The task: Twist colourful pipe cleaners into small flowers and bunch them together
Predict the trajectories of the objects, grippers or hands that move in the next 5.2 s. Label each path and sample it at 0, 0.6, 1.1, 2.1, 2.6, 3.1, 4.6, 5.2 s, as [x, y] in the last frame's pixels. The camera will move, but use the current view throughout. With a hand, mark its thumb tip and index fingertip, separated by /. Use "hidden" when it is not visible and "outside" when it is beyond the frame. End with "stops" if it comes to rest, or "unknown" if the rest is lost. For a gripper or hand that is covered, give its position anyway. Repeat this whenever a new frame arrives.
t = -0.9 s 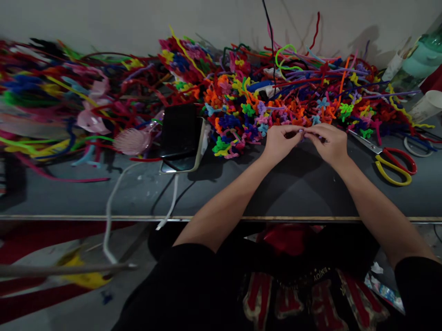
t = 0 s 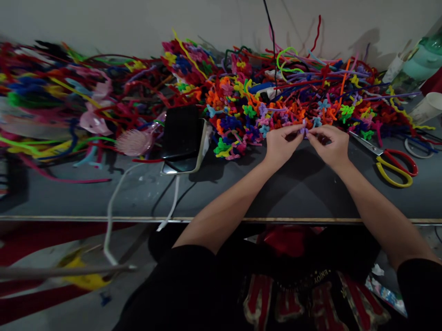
small purple pipe-cleaner flower: [305, 130] [309, 136] [303, 131] [305, 132] [308, 133] [306, 140] [310, 135] [307, 140]
left hand: [303, 132]/[305, 125] [306, 138]/[311, 133] [306, 132]/[303, 123] [304, 134]/[305, 132] [307, 132]/[307, 132] [305, 141]/[310, 140] [309, 135]/[309, 138] [307, 140]/[308, 148]

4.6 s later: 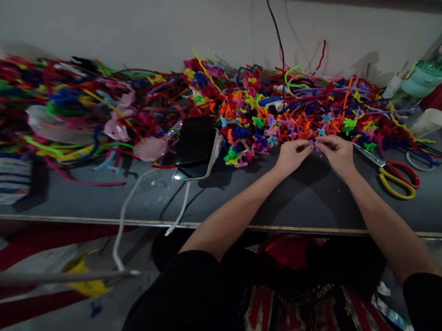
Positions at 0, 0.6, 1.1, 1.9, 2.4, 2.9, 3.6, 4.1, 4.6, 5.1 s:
black smartphone: [195, 140] [195, 140] [195, 140] [195, 140] [201, 127] [229, 122] [260, 117] [259, 123] stops
left hand: [314, 145]/[314, 148] [312, 149]/[312, 157] [309, 147]/[309, 151] [314, 140]/[315, 149] [223, 142]/[168, 120] unknown
right hand: [315, 144]/[313, 141] [312, 149]/[311, 151] stops

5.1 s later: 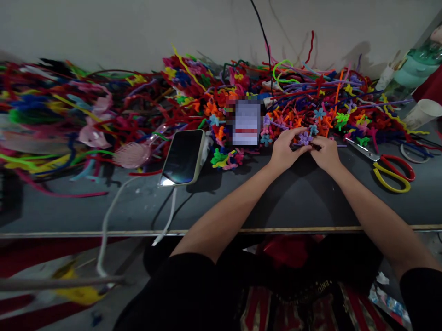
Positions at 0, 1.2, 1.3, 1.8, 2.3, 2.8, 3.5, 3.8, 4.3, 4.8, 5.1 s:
small purple pipe-cleaner flower: [305, 139] [309, 135] [309, 136] [304, 135] [307, 136] [306, 139] [304, 135] [304, 134] [303, 138] [309, 151] [309, 151]
left hand: [310, 147]/[306, 131] [305, 145]/[305, 130] [305, 142]/[304, 133] [304, 141]/[303, 138] [305, 138]/[304, 139] [305, 136]/[303, 142] [304, 142]/[303, 130] [304, 141]/[302, 130] [309, 144]/[303, 147] [303, 142]/[297, 144] [289, 136]/[292, 127]
right hand: [309, 147]/[304, 149] [313, 133]/[311, 135] [313, 133]/[311, 135] [309, 136]/[307, 134] [309, 133]/[309, 137] [306, 137]/[306, 139] [315, 130]/[305, 136] [309, 133]/[305, 137] [320, 132]/[309, 125] [318, 131]/[315, 130] [319, 132]/[315, 131]

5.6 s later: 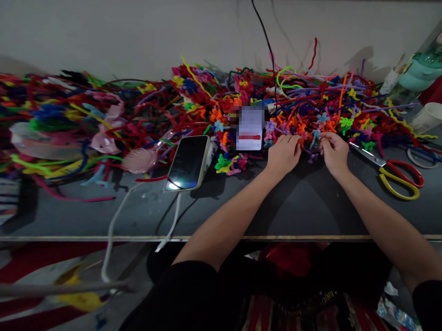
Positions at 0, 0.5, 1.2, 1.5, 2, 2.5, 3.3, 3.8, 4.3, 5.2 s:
small purple pipe-cleaner flower: [312, 157] [312, 157] [312, 157] [312, 157] [312, 157] [312, 157] [312, 157] [314, 155] [299, 120] [299, 120]
long purple pipe cleaner: hidden hidden hidden hidden [304, 86] [310, 83] [312, 125] [331, 134] [321, 140] [323, 139]
left hand: [297, 145]/[300, 139] [300, 145]/[299, 139] [307, 150]/[310, 146] [308, 151]/[311, 148] [309, 150]/[311, 146] [308, 149]/[311, 146] [295, 138]/[299, 130] [314, 154]/[315, 151] [303, 141]/[307, 130] [315, 152]/[319, 147]
right hand: [322, 138]/[318, 136] [316, 142]/[312, 141] [314, 87]/[309, 91] [299, 90]/[306, 93] [306, 94]/[309, 97] [312, 83]/[311, 83] [322, 126]/[318, 123] [331, 126]/[330, 130] [322, 139]/[320, 140] [324, 135]/[322, 137]

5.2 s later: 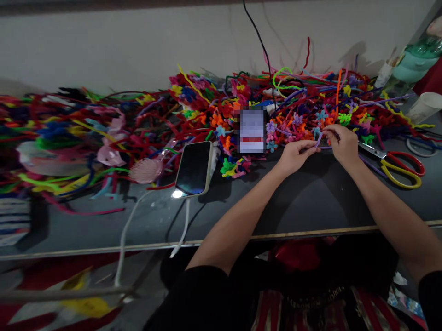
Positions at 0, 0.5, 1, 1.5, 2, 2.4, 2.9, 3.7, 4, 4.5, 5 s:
long purple pipe cleaner: [323, 135] [312, 138] [317, 134] [315, 140] [316, 145] [316, 149] [310, 148] [312, 145] [317, 144] [315, 147] [315, 142]
left hand: [316, 148]/[319, 144] [303, 141]/[309, 137] [301, 140]/[304, 129] [291, 134]/[278, 114] [303, 145]/[313, 140] [309, 148]/[314, 144] [307, 146]/[306, 152] [306, 141]/[304, 150] [305, 140]/[308, 140] [306, 144]/[302, 150] [309, 138]/[309, 140]
right hand: [324, 131]/[321, 133] [309, 144]/[304, 144] [315, 136]/[315, 140] [311, 141]/[310, 143] [314, 146]/[313, 149] [314, 152]/[314, 155] [313, 150]/[311, 154] [311, 146]/[307, 147] [311, 143]/[309, 146] [308, 147]/[306, 151] [312, 141]/[311, 146]

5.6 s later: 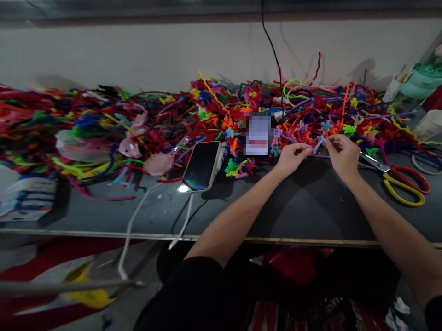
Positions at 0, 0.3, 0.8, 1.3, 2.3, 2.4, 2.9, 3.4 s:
long purple pipe cleaner: [318, 145] [314, 148] [312, 156] [315, 163] [312, 161] [313, 155] stops
left hand: [313, 148]/[309, 154] [313, 149]/[311, 153] [300, 142]/[307, 137] [309, 161]/[312, 161] [312, 158]/[307, 161] [310, 153]/[305, 159] [313, 147]/[309, 152] [312, 152]/[312, 152]
right hand: [324, 140]/[323, 140] [314, 148]/[310, 150] [310, 156]/[313, 163] [313, 163]/[316, 169] [313, 159]/[314, 164] [313, 157]/[313, 160] [314, 153]/[313, 157] [315, 152]/[312, 154]

